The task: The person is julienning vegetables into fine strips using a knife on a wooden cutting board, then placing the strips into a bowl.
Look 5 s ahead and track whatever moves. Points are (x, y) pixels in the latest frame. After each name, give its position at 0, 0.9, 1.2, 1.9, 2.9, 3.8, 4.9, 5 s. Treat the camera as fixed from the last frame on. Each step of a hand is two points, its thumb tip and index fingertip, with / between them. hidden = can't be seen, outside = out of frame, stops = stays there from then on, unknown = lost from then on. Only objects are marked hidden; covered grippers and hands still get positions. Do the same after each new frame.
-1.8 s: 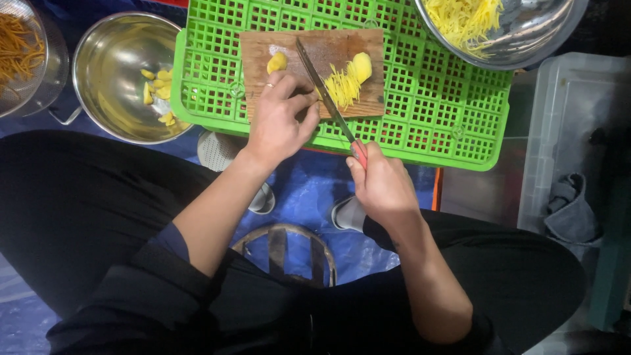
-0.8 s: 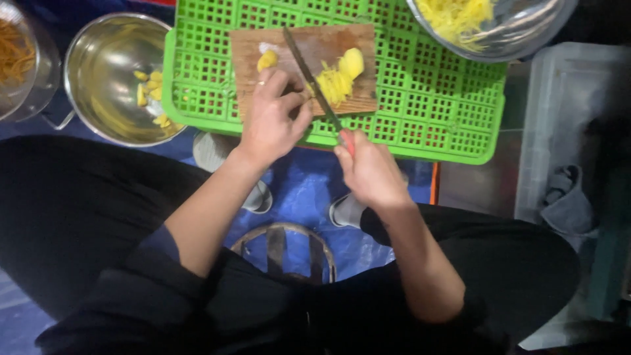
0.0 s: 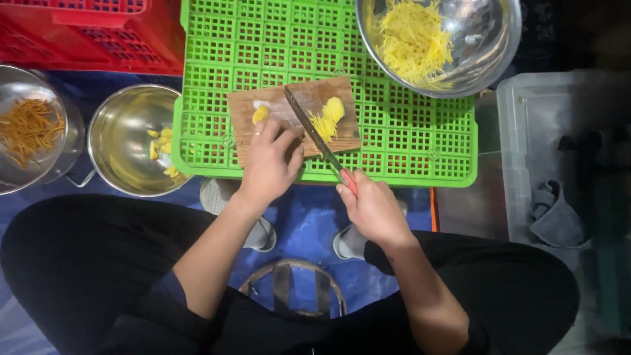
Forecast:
red-handled kitchen knife: (324, 149) (314, 152) (326, 148) (314, 152) (313, 151) (313, 151) (314, 146) (308, 153)
left hand: (299, 147)/(301, 136) (295, 146)/(299, 143) (296, 145)/(298, 144) (294, 145)/(298, 142) (294, 143)/(298, 143) (294, 144)/(297, 143) (290, 143)/(290, 142) (286, 142)/(284, 140)
right hand: (339, 189)/(350, 187) (331, 191)/(342, 187) (337, 185)/(348, 183) (333, 191)/(347, 190) (333, 191)/(347, 190) (334, 190)/(347, 186) (331, 187)/(342, 183) (327, 191)/(335, 185)

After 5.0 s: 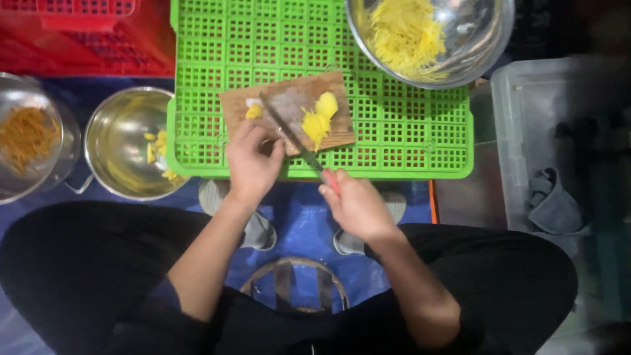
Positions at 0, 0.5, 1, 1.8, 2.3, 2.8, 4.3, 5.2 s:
red-handled kitchen knife: (303, 151) (319, 154) (320, 151) (325, 153) (325, 151) (327, 151) (348, 141) (357, 141)
stack of yellow vegetable slices: (326, 105) (333, 107) (330, 110) (321, 111) (323, 106) (302, 88) (297, 123) (289, 121)
small pile of yellow julienned strips: (315, 126) (315, 126) (315, 126) (315, 126) (315, 126) (315, 126) (341, 115) (332, 117)
left hand: (281, 140)/(278, 139) (319, 98)/(336, 104) (332, 98)/(327, 105) (313, 116)/(323, 111) (314, 111)/(326, 112) (299, 97)/(304, 84) (297, 121)/(301, 120) (341, 171)/(335, 138)
right hand: (322, 188)/(331, 182) (336, 187)/(343, 181) (339, 191)/(347, 183) (345, 192)/(351, 188) (346, 193)/(351, 188) (349, 192)/(354, 187) (357, 185)/(359, 180) (366, 159)/(353, 170)

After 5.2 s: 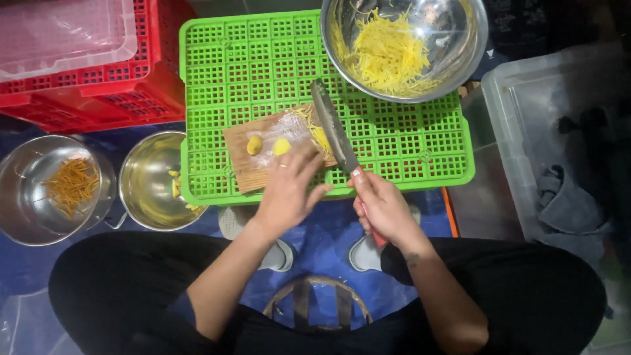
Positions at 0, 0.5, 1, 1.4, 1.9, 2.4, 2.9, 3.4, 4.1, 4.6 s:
red-handled kitchen knife: (346, 158) (333, 165) (332, 165) (321, 169) (319, 178) (317, 182) (315, 180) (313, 182) (310, 178) (308, 179)
stack of yellow vegetable slices: (281, 147) (282, 150) (283, 153) (284, 155) (286, 157) (286, 156) (287, 154) (287, 158) (285, 152) (285, 154)
left hand: (334, 188)/(326, 157) (316, 170)/(318, 160) (302, 144)/(300, 130) (287, 168)/(282, 143) (289, 170)/(279, 140) (287, 168)/(280, 142) (293, 168)/(277, 153) (290, 167)/(285, 153) (289, 161)/(291, 159) (290, 161)/(290, 162)
right hand: (356, 174)/(347, 186) (351, 197)/(354, 174) (350, 198)/(353, 177) (341, 199)/(335, 192) (340, 212)/(342, 199) (330, 214)/(333, 202) (329, 216)/(333, 200) (329, 220)/(332, 201) (331, 221)/(334, 202) (323, 218)/(327, 202)

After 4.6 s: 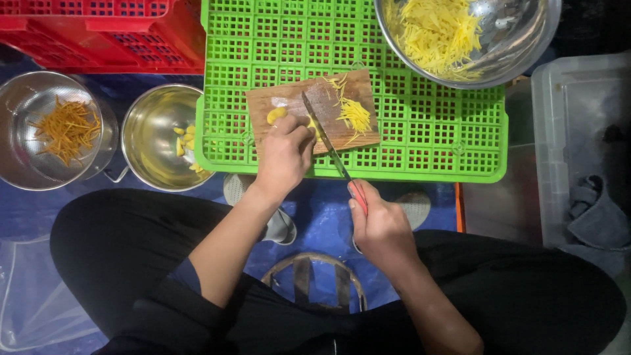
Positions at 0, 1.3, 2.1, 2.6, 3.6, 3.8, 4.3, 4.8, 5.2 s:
red-handled kitchen knife: (335, 157) (329, 149) (330, 150) (326, 144) (329, 147) (332, 149) (329, 149) (324, 142) (330, 150)
right hand: (347, 200)/(351, 184) (344, 193)/(356, 194) (344, 193)/(355, 193) (341, 183)/(351, 184) (343, 190)/(355, 190) (345, 192)/(356, 193) (345, 194)/(355, 195) (341, 183)/(350, 184) (345, 191)/(357, 193)

